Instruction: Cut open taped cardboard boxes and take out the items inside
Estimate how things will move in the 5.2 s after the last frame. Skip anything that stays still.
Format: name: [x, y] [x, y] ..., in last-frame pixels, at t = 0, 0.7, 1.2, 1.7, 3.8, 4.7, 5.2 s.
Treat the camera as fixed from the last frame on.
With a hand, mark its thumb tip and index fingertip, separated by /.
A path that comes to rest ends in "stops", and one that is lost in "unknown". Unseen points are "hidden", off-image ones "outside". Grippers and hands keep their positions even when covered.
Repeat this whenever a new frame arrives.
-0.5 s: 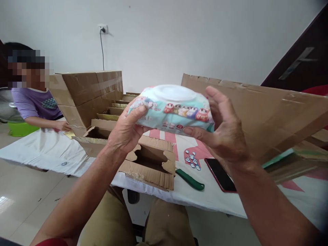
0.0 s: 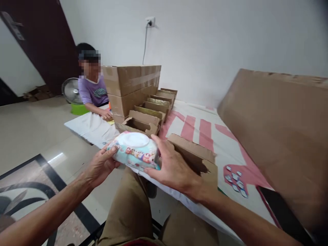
pack of wet wipes: [134, 150] [133, 152] [134, 153] [130, 152] [142, 133] [146, 133] [146, 133]
opened cardboard box with taped flap: [192, 163] [192, 163] [192, 163] [192, 163] hidden [225, 161] [145, 138]
left hand: [119, 146]/[124, 139] [120, 145]/[121, 144] [119, 149]/[118, 146] [135, 161]/[127, 148] [147, 145]/[143, 133] [187, 152]/[182, 139] [120, 138]/[121, 131]
right hand: [146, 168]/[149, 135] [136, 158]/[136, 147] [139, 171]/[140, 156] [168, 212]/[160, 208] unknown

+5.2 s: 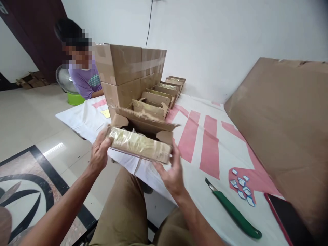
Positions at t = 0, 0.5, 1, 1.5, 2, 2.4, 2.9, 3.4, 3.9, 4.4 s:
opened cardboard box with taped flap: [141, 139] [138, 131] stops
left hand: [111, 137]/[113, 128] [113, 126]/[118, 121] [122, 135]/[116, 128] [129, 155]/[119, 146] [168, 202]/[170, 190] [160, 196]/[165, 189] [133, 183]/[137, 176] [126, 177]/[130, 171] [104, 161]/[108, 156] [88, 135]/[93, 130]
right hand: [155, 161]/[170, 142] [147, 153]/[154, 141] [146, 150]/[151, 140] [154, 168]/[152, 158] [260, 221]/[249, 216] [250, 210]/[243, 207] unknown

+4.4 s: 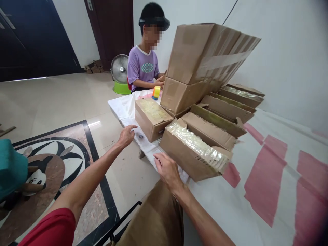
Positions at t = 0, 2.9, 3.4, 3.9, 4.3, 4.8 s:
sealed cardboard box with yellow tape: [153, 118] [153, 118] [153, 118] [153, 118] [153, 117] [131, 123]
small blue-edged label sticker: [140, 137] outside outside hidden hidden hidden
right hand: [156, 159]/[151, 157] outside outside [241, 231]/[228, 215] [147, 146]/[156, 130] [131, 159]/[139, 136]

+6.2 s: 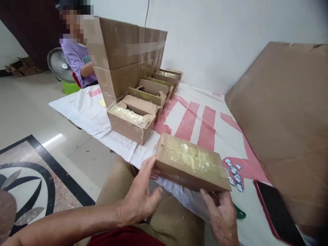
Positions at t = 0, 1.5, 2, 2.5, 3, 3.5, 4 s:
opened cardboard box with taped flap: [132, 119] [135, 117] [143, 109] [145, 104] stops
sealed cardboard box with yellow tape: [192, 164] hidden hidden [190, 163] [195, 166] [192, 165] [180, 159]
opened cardboard box with notched flaps: [150, 92] [150, 92] [155, 89] [156, 85] stops
small blue-edged label sticker: hidden hidden hidden [153, 148] [153, 148] [143, 142] [164, 184]
left hand: [159, 188]/[157, 156] [139, 135]/[128, 126] [146, 125]/[136, 117] [148, 122]/[139, 113] [145, 151]/[150, 145] [143, 143]/[142, 145] [156, 180]/[158, 185]

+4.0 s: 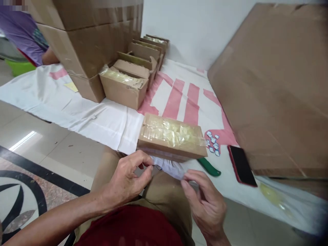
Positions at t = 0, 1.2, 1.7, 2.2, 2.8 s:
sealed cardboard box with yellow tape: [172, 139] [172, 139] [172, 139] [175, 138] [157, 137]
small blue-edged label sticker: [158, 167] [223, 140] [220, 140] hidden hidden
right hand: [185, 180]/[184, 176] [223, 136]/[226, 140] [222, 140]/[226, 140] [198, 166]/[197, 152] [169, 184]/[185, 162]

